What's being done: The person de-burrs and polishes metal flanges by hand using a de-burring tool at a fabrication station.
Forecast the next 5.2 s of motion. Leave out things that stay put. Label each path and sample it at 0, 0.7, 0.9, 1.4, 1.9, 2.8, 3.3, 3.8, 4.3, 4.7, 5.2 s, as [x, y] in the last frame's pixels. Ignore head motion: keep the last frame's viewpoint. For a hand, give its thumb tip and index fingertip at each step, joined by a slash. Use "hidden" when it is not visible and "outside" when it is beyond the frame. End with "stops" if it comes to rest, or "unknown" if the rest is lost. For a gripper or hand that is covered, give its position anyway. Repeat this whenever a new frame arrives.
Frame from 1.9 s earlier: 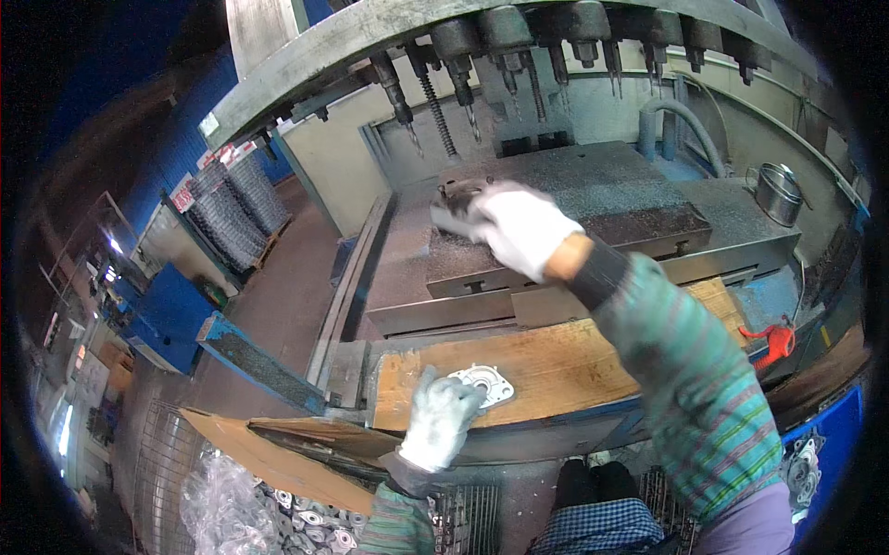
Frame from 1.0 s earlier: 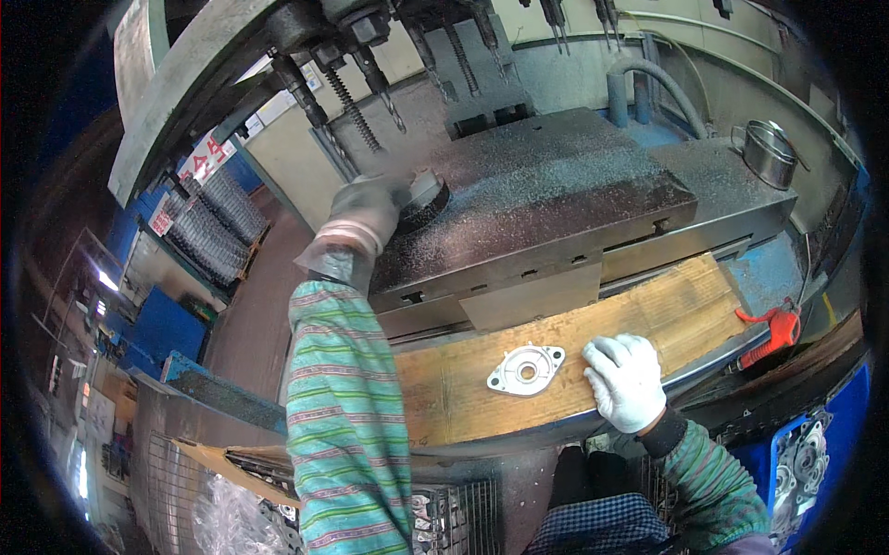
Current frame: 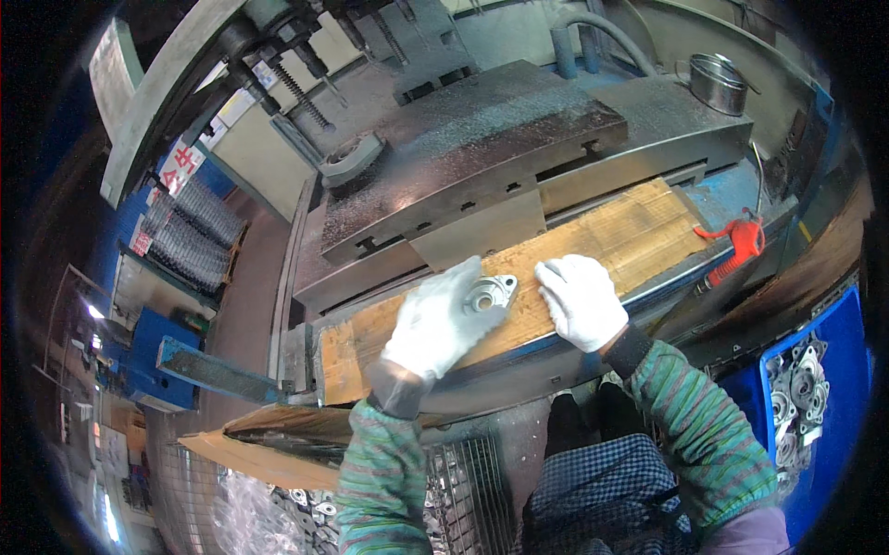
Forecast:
silver oval metal flange: [485, 298] [383, 343] [380, 337] [385, 337] [384, 332] [344, 355] [336, 325] [393, 326] [357, 342] stops
red air gun with metal nozzle: [745, 239] [745, 239] [745, 239] [745, 239] [745, 239] [524, 379] [485, 388] [498, 382] [479, 392] [457, 399] [446, 399]
left hand: [497, 310]/[471, 261] [397, 368]/[366, 324] [406, 347]/[365, 309] [405, 347]/[368, 310] [406, 335]/[371, 307] [315, 358]/[321, 336] [336, 327]/[323, 313] [403, 337]/[386, 308] [354, 340]/[341, 318] [349, 351]/[335, 326] [350, 352]/[335, 328]
right hand: [549, 293]/[545, 270] [552, 290]/[550, 270] [548, 290]/[545, 271] [737, 278]/[774, 263] [712, 269]/[736, 252] [529, 395]/[535, 369] [493, 406]/[501, 377] [506, 399]/[513, 366] [483, 406]/[488, 375] [464, 411]/[472, 391] [453, 411]/[466, 394]

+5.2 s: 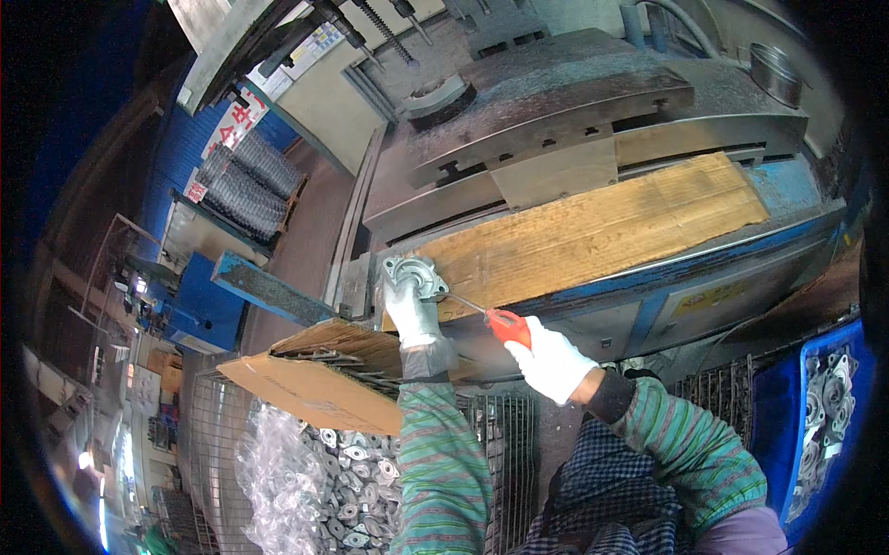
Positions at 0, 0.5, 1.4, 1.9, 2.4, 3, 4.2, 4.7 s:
red air gun with metal nozzle: [508, 327] [512, 318] [507, 304] [466, 299] [464, 303] [466, 290] [787, 217] [794, 218]
left hand: [413, 281]/[401, 257] [413, 280]/[396, 254] [413, 277]/[396, 256] [415, 279]/[398, 258] [414, 275]/[402, 261] [415, 278]/[401, 259] [409, 275]/[405, 268] [417, 236]/[421, 241]
right hand: [511, 345]/[525, 332] [513, 335]/[524, 321] [509, 323]/[521, 307] [470, 319]/[485, 304] [467, 322]/[482, 307] [469, 309]/[482, 294] [783, 214]/[794, 202] [804, 102]/[811, 84]

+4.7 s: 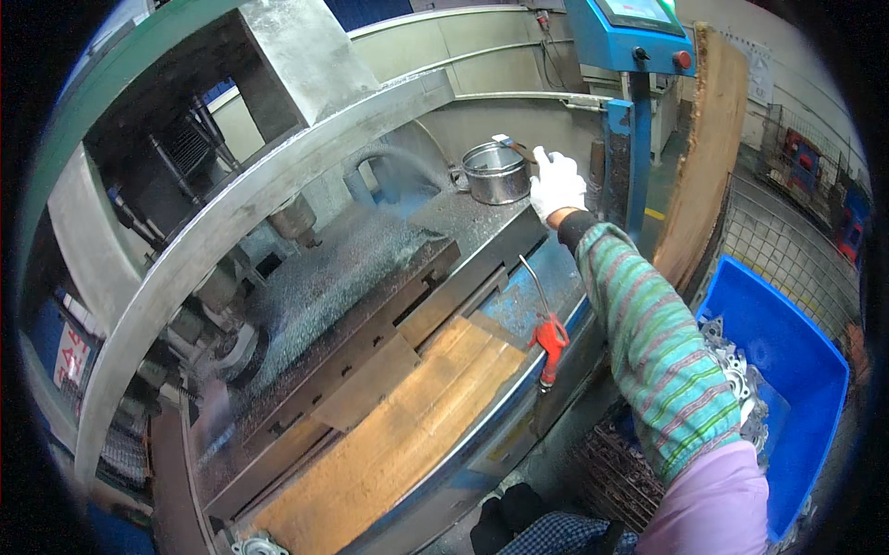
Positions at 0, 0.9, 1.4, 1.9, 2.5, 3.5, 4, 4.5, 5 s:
small wooden-handled brush: [517, 147] [507, 155] [493, 155] [392, 177] [300, 252] [234, 363] [195, 436] [252, 374] [525, 144]
left hand: [240, 527]/[244, 530] [247, 547]/[255, 549] [253, 550]/[252, 542] [262, 547]/[251, 540] [262, 548]/[241, 535] [258, 543]/[247, 532] [264, 541]/[249, 529] [261, 539]/[247, 531] [254, 549]/[265, 547]
right hand: [535, 180]/[540, 152] [515, 148]/[519, 146] [501, 138]/[513, 144] [424, 155]/[430, 164] [338, 228]/[347, 227] [265, 349]/[274, 339] [218, 427]/[221, 414] [314, 357]/[319, 342] [552, 155]/[544, 156]

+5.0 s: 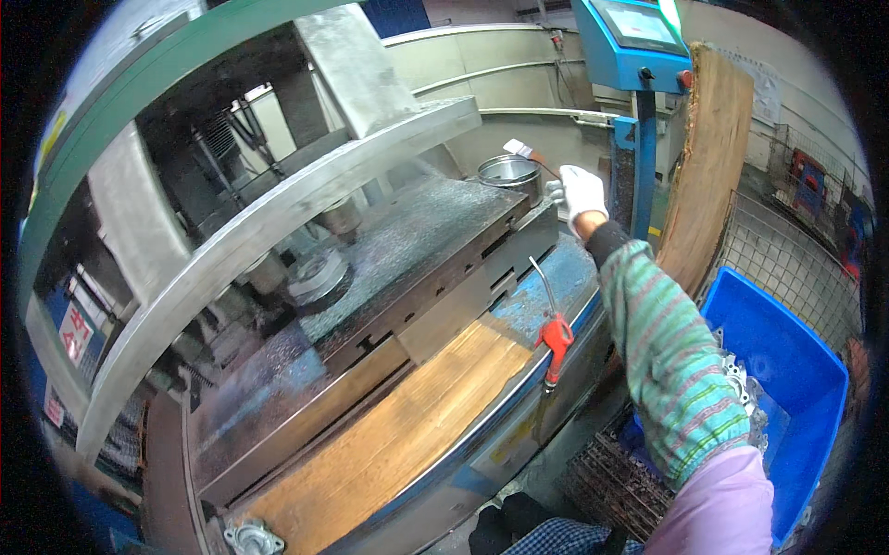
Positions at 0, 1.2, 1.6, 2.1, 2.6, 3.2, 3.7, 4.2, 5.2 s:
red air gun with metal nozzle: [557, 336] [533, 329] [380, 300] [356, 301] [328, 444] outside [334, 553] [333, 550] [291, 548]
left hand: [246, 537]/[257, 537] [247, 535]/[242, 530] [251, 534]/[232, 520] [251, 531]/[237, 522] [245, 528]/[245, 528] [254, 531]/[234, 517] stops
right hand: [557, 168]/[550, 170] [520, 346]/[531, 310] [377, 315]/[391, 307] [353, 316]/[369, 307] [335, 464]/[342, 447] outside/[356, 553] outside/[350, 549] outside/[347, 545] outside/[306, 541]

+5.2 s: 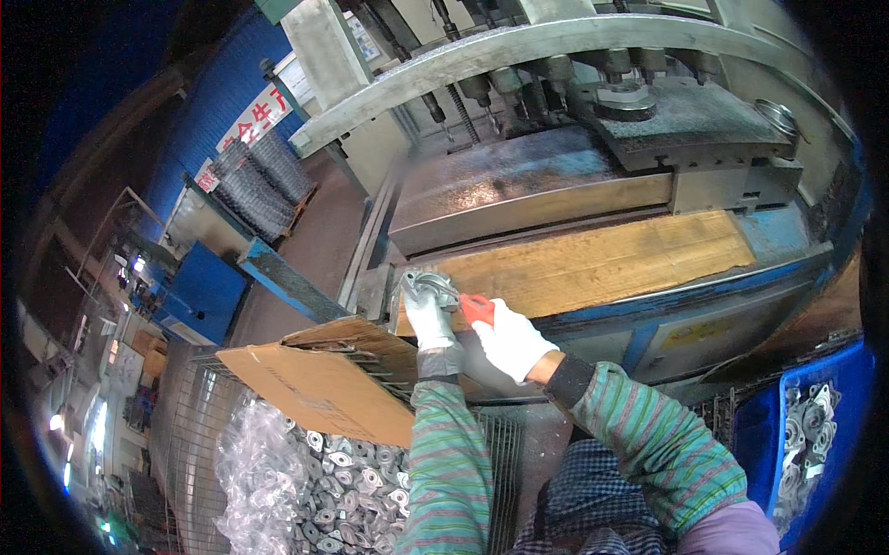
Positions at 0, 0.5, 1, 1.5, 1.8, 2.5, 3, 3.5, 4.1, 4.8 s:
red air gun with metal nozzle: [476, 309] [472, 310] [476, 297] [531, 342] [525, 344] [517, 341] [516, 338] [517, 333] [516, 325] [479, 312]
right hand: [478, 324]/[491, 312] [474, 324]/[486, 310] [476, 310]/[490, 299] [525, 359]/[530, 337] [526, 363]/[530, 341] [520, 356]/[524, 339] [519, 355]/[521, 338] [516, 348]/[522, 332] [516, 340]/[523, 326] [480, 328]/[487, 313]

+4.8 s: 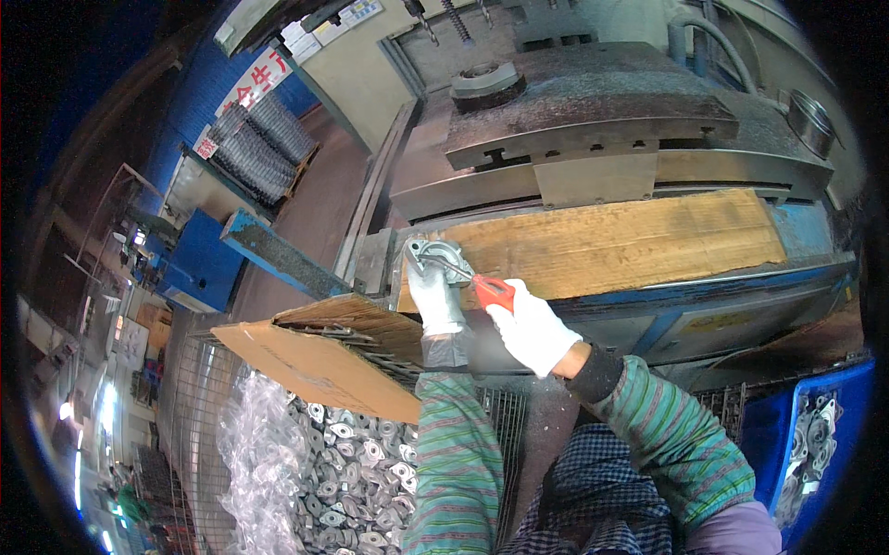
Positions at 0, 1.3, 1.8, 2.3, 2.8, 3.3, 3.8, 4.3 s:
silver oval metal flange: [439, 261] [439, 269] [559, 391] [599, 421] [626, 434] [822, 439] hidden hidden
red air gun with metal nozzle: [493, 293] [770, 235] [809, 250] [802, 248] stops
left hand: [438, 263]/[428, 243] [428, 261]/[431, 245] [497, 377]/[563, 355] [546, 405]/[600, 389] [588, 415]/[625, 405] [543, 426]/[564, 410] [393, 490]/[400, 482] [405, 550]/[395, 545]
right hand: [493, 310]/[501, 292] [763, 248]/[768, 229] [805, 259]/[816, 253] [656, 425]/[634, 402] [657, 440]/[637, 441] [810, 450]/[811, 443] [826, 440]/[832, 439] [746, 452]/[769, 449]

